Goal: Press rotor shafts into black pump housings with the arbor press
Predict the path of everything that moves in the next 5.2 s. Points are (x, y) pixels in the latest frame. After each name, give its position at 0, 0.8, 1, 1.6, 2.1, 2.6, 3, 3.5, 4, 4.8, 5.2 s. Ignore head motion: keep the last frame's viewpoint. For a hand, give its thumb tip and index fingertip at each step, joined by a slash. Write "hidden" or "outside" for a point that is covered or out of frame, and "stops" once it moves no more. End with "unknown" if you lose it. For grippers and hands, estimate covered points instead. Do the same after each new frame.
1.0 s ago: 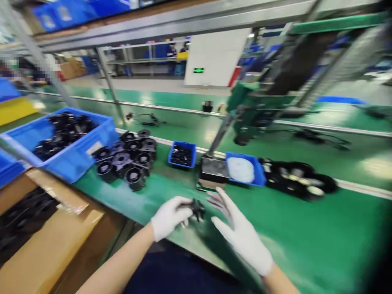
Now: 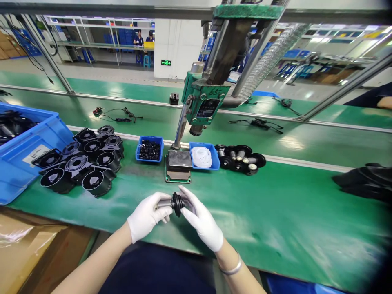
rotor shaft with black impeller: (173, 203) (172, 205) (171, 203) (171, 203) (171, 202) (174, 193) (180, 185) (180, 184) (181, 184) (183, 181) (185, 181)
left hand: (173, 209)/(172, 201) (172, 209)/(171, 201) (171, 208)/(170, 201) (169, 204)/(170, 200) (167, 206)/(171, 200) (159, 184)/(158, 186) (151, 156)/(149, 153) (154, 150)/(155, 148) (167, 172)/(163, 172) (173, 175)/(169, 169) (173, 178)/(172, 177)
right hand: (181, 208)/(179, 186) (186, 215)/(181, 194) (190, 216)/(184, 197) (182, 209)/(179, 191) (177, 210)/(177, 198) (180, 197)/(179, 192) (186, 190)/(187, 184) (186, 189)/(188, 184) (187, 190)/(192, 185) (189, 188)/(192, 179) (189, 187)/(194, 180)

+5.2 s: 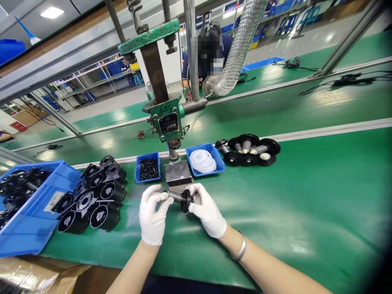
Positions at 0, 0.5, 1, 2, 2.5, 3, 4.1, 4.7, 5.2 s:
rotor shaft with black impeller: (181, 199) (184, 195) (184, 193) (183, 194) (182, 196) (183, 205) (178, 208) (186, 212) (189, 207)
small black bushing: (165, 193) (170, 187) (170, 186) (169, 189) (167, 189) (167, 201) hidden (172, 212) (179, 200)
left hand: (169, 198)/(167, 198) (166, 189)/(166, 192) (136, 158)/(138, 160) (119, 130)/(118, 131) (130, 144)/(128, 136) (170, 209)/(167, 192) (175, 213)/(176, 200) (175, 221)/(173, 206) (178, 208)/(175, 206)
right hand: (187, 206)/(192, 195) (189, 201)/(195, 191) (190, 198)/(195, 190) (188, 195)/(191, 191) (188, 201)/(193, 192) (192, 211)/(192, 198) (187, 217)/(189, 202) (197, 212)/(191, 201) (197, 205)/(191, 197)

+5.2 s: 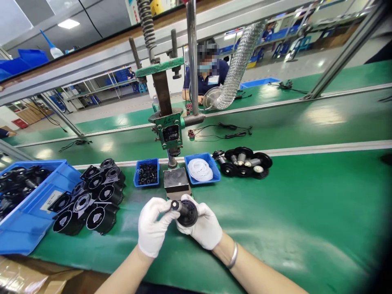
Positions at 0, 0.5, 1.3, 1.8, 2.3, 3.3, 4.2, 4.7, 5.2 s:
rotor shaft with black impeller: (184, 212) (182, 208) (182, 210) (189, 216) (189, 230) (184, 215) (217, 227) (184, 247) (182, 251)
black pump housing: (100, 219) (100, 219) (100, 219) (100, 219) (100, 219) (98, 220) (152, 228) (142, 238) (157, 249)
small black bushing: (175, 205) (174, 200) (171, 201) (185, 212) (190, 237) (181, 214) (201, 216) (162, 240) hidden
left hand: (174, 212)/(172, 210) (173, 209)/(166, 202) (174, 207)/(172, 208) (154, 215)/(151, 222) (137, 241)/(141, 238) (101, 224)/(97, 226) (156, 232)/(158, 224) (125, 218)/(137, 213) (154, 250)/(158, 232)
right hand: (192, 211)/(187, 203) (191, 208)/(185, 199) (190, 212)/(186, 202) (196, 211)/(189, 207) (196, 220)/(188, 218) (189, 211)/(185, 204) (234, 237)/(227, 218) (191, 255)/(204, 244) (185, 261)/(186, 253)

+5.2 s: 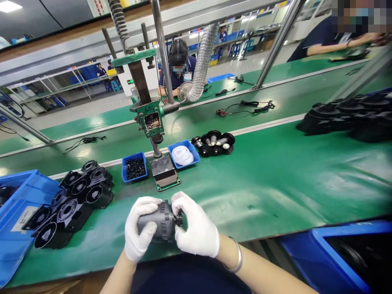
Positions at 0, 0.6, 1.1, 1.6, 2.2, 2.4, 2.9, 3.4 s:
rotor shaft with black impeller: (177, 219) (172, 220) (175, 206) (176, 207) (176, 205) stops
black pump housing: (156, 223) (156, 223) (171, 211) (174, 212) (176, 210) (174, 206) stops
left hand: (153, 225)/(155, 211) (150, 204)/(159, 200) (174, 230)/(159, 190) (178, 225)/(156, 191) (176, 222)/(157, 189) (176, 221)/(158, 187) (176, 220)/(161, 187) (179, 218)/(161, 187)
right hand: (180, 227)/(180, 218) (173, 227)/(165, 217) (168, 219)/(161, 200) (171, 222)/(160, 196) unknown

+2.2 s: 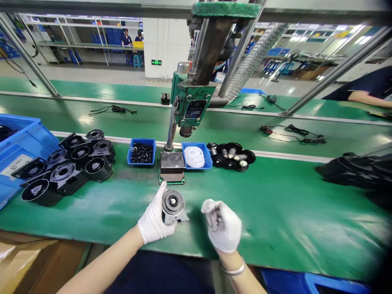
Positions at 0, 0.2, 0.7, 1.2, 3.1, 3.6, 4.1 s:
thin white sealing ring: hidden hidden (195, 154) (198, 151) (176, 197) (179, 199) (175, 197)
left hand: (173, 219)/(164, 180) (173, 217)/(165, 179) (172, 216)/(167, 180) (177, 216)/(166, 180) (182, 211)/(169, 174) (184, 213)/(171, 173) (159, 185)/(155, 168)

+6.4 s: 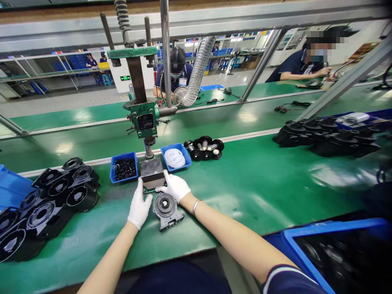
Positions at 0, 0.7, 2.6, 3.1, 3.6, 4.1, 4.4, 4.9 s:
rotor shaft with black impeller: (165, 203) (167, 203) (161, 201) (163, 203) (167, 206) (169, 207) (170, 208) (175, 206)
black pump housing: (167, 210) (168, 208) (161, 208) (164, 211) (168, 212) (171, 214) (171, 216) (176, 213)
black pump cover with spout: hidden hidden hidden (246, 201) (223, 187) (201, 193) (199, 196) (188, 191)
thin white sealing ring: (165, 205) (167, 204) (160, 203) (163, 205) (167, 208) (169, 209) (170, 211) (174, 208)
left hand: (149, 193)/(142, 178) (171, 217)/(154, 184) (170, 215)/(154, 187) (171, 214)/(156, 188) (171, 218)/(157, 188) (171, 221)/(155, 187) (169, 227)/(158, 189) (170, 233)/(163, 190)
right hand: (157, 187)/(163, 173) (188, 192)/(177, 189) (326, 238)/(339, 247) (253, 194)/(247, 198) (224, 189)/(227, 184) (202, 194)/(201, 179) (206, 201)/(210, 181) (185, 188)/(183, 180)

